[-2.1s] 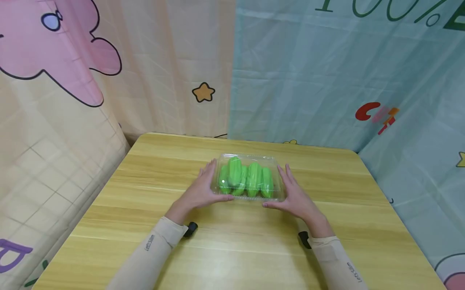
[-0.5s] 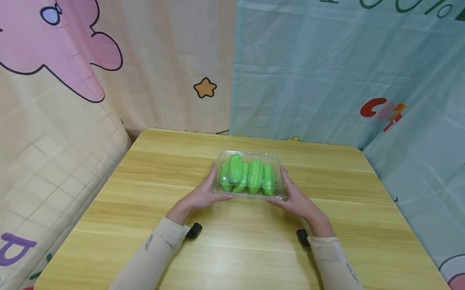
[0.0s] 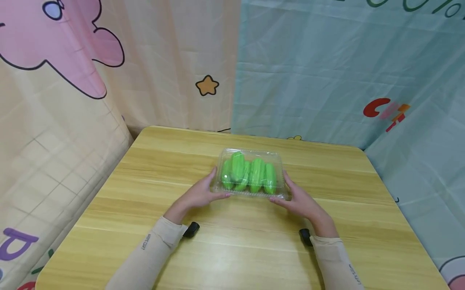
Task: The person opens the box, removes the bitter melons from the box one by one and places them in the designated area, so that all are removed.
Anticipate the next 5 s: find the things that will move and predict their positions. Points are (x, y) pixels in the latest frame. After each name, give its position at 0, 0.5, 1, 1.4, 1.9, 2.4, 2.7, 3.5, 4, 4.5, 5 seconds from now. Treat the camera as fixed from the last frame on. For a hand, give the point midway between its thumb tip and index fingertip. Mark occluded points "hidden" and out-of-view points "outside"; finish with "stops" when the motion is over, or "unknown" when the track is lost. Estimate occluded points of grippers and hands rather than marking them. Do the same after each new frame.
left hand: (221, 179) (220, 180) (219, 181) (218, 180) (218, 180) (216, 179) (215, 178) (212, 174) stops
right hand: (276, 185) (278, 185) (280, 183) (278, 186) (278, 195) (274, 191) (276, 196) stops

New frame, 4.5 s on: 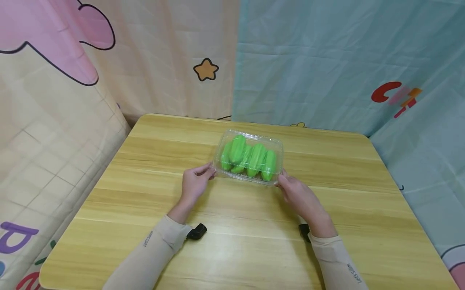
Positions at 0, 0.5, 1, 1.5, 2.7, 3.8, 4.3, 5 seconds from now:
clear plastic clamshell box: (249, 157) (249, 158) (247, 157) (246, 157) (246, 157) (248, 166) stops
green bitter melon: (256, 160) (255, 160) (253, 159) (251, 159) (251, 160) (254, 168) (255, 176) (255, 182)
green bitter melon: (269, 164) (268, 165) (266, 164) (264, 165) (264, 165) (268, 172) (269, 179) (269, 184)
left hand: (211, 166) (210, 167) (208, 165) (207, 162) (206, 159) (210, 180) (209, 171) (212, 132)
right hand: (278, 188) (277, 187) (274, 184) (268, 187) (272, 187) (283, 190) (291, 180) (297, 144)

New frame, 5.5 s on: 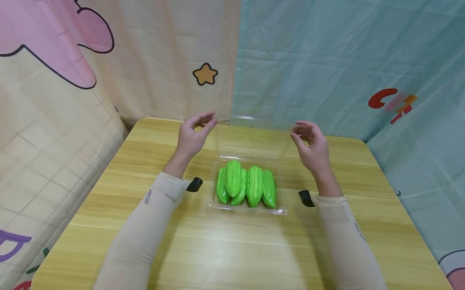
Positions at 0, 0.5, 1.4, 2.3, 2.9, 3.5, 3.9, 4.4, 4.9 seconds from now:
clear plastic clamshell box: (249, 170) (248, 170) (246, 177) (246, 178) (246, 179) (246, 179) (245, 176) (243, 172) (243, 173)
left hand: (214, 117) (217, 130) (217, 135) (216, 141) (211, 141) (213, 179) (212, 179) (211, 176) (214, 179)
right hand: (293, 128) (290, 132) (279, 144) (277, 150) (280, 150) (273, 187) (271, 188) (267, 185) (269, 184)

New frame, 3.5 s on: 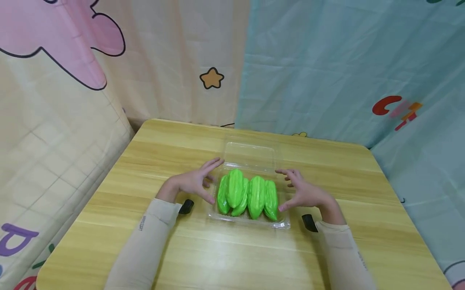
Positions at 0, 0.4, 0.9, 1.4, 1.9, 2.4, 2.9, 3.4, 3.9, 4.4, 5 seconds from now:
green bitter melon: (256, 197) (255, 193) (254, 188) stops
green bitter melon: (271, 200) (269, 196) (268, 191) (270, 191) (276, 200) stops

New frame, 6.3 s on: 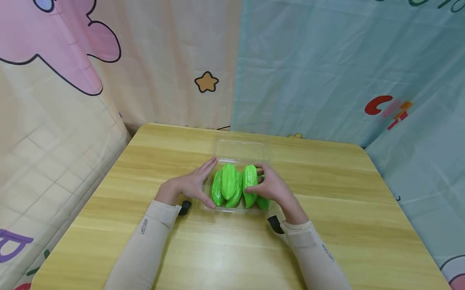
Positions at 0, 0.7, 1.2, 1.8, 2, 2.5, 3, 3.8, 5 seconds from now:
green bitter melon: (250, 185) (260, 177) (276, 171) (292, 169) (298, 169) (306, 170) (310, 173) (310, 178) (309, 180)
right hand: (247, 178) (260, 170) (277, 164) (293, 164) (298, 164) (306, 164) (311, 168) (310, 172) (312, 175)

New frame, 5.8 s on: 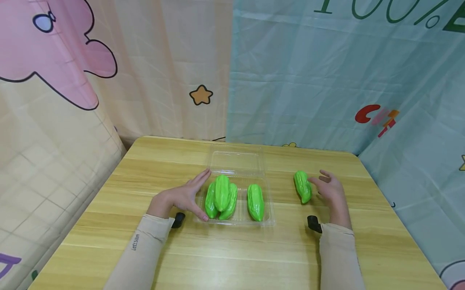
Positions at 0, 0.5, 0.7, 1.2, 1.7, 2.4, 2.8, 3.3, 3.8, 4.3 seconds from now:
green bitter melon: (256, 202) (256, 202) (256, 202) (256, 202) (256, 202) (256, 202) (253, 201) (250, 200) stops
right hand: (314, 174) (308, 162) (298, 163) (270, 176) (259, 185) (251, 191) (249, 197) (247, 206) (245, 200) (246, 195)

